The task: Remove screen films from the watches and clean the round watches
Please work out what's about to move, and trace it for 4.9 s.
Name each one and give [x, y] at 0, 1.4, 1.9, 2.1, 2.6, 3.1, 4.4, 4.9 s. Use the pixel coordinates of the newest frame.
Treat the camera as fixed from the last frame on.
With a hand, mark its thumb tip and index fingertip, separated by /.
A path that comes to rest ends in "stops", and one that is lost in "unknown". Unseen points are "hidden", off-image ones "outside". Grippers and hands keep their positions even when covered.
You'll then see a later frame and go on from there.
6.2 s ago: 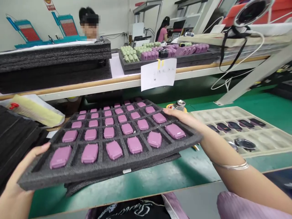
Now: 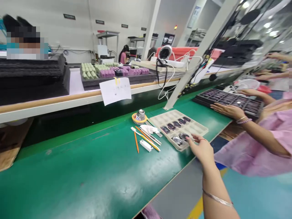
beige plastic compartment tray: [178, 128] [190, 145] [107, 156] [96, 167] [95, 165] stops
smaller round black watch: [177, 141] [185, 178] [80, 203] [61, 203] [59, 203] stops
larger round black watch: [184, 137] [202, 165] [102, 184] [86, 191] [87, 194] stops
right hand: [186, 137]/[189, 135] [204, 151]/[202, 144] [114, 175]/[115, 170] [106, 199]/[101, 203] [94, 186]/[86, 170] [82, 183]/[80, 166] [111, 163]/[105, 154] [114, 158]/[107, 148]

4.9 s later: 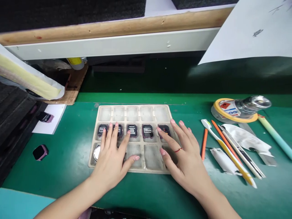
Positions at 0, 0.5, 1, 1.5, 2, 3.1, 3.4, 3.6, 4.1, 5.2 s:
smaller round black watch: [97, 153] [97, 153] [97, 153] [97, 153] [97, 153] [100, 155] [100, 156] [98, 157] [106, 155] [125, 142]
larger round black watch: [120, 155] [120, 155] [120, 155] [120, 155] [120, 155] [120, 156] [120, 158] [127, 152] [150, 147] [152, 141]
left hand: [134, 154]/[130, 132] [128, 149]/[127, 131] [140, 154]/[139, 132] [135, 152]/[133, 132] [130, 152]/[129, 131] [101, 155]/[103, 147] [102, 157]/[105, 148] [103, 159]/[102, 153] [122, 151]/[116, 152] [124, 131]/[136, 137]
right hand: [163, 147]/[158, 130] [175, 143]/[169, 132] [172, 147]/[167, 133] [173, 148]/[169, 132] [173, 146]/[174, 129] [116, 162]/[119, 150] [119, 162]/[117, 154] [123, 155]/[122, 151] [145, 146]/[141, 142] [154, 141]/[145, 130]

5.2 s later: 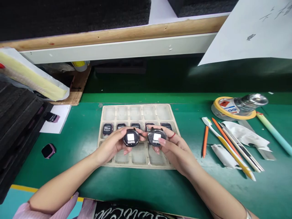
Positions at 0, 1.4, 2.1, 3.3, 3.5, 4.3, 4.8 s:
smaller round black watch: [131, 138] [133, 141] [135, 141] [131, 142] [131, 142] [131, 144] [136, 150]
larger round black watch: [156, 137] [155, 139] [158, 140] [156, 143] [154, 144] [161, 144] [154, 141]
left hand: [130, 128]/[141, 134] [138, 139]/[143, 134] [137, 141]/[143, 135] [124, 135]/[139, 131] [123, 134]/[138, 125] [138, 152]/[136, 131] [142, 160]/[143, 138]
right hand: [158, 137]/[149, 127] [153, 138]/[146, 131] [151, 140]/[147, 130] [163, 155]/[152, 127] [162, 157]/[151, 129] [157, 146]/[152, 130] [152, 145]/[146, 133]

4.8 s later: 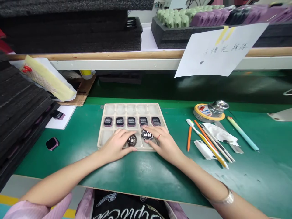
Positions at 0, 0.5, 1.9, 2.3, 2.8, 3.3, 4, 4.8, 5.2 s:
smaller round black watch: [132, 141] [130, 130] [131, 132] [131, 132] [131, 132] [131, 132] [131, 131] [140, 140] [136, 139]
larger round black watch: [147, 134] [144, 127] [139, 151] [136, 148] [136, 148] [136, 154] stops
clear screen film: hidden hidden [140, 149] [157, 134] [157, 129] [153, 125] hidden hidden hidden
clear screen film: hidden hidden hidden hidden hidden hidden hidden [142, 137] [154, 137]
left hand: [137, 150]/[138, 133] [131, 133]/[134, 124] [137, 140]/[144, 151] [134, 137]/[148, 144] [133, 137]/[149, 144] [142, 156]/[144, 143] [132, 135]/[134, 126] [140, 142]/[147, 127] [135, 142]/[140, 124]
right hand: [146, 139]/[140, 128] [143, 131]/[142, 120] [144, 147]/[147, 146] [158, 133]/[165, 131] [159, 123]/[160, 121] [154, 121]/[154, 118] [150, 127]/[150, 127] [147, 136]/[147, 136] [156, 134]/[157, 136]

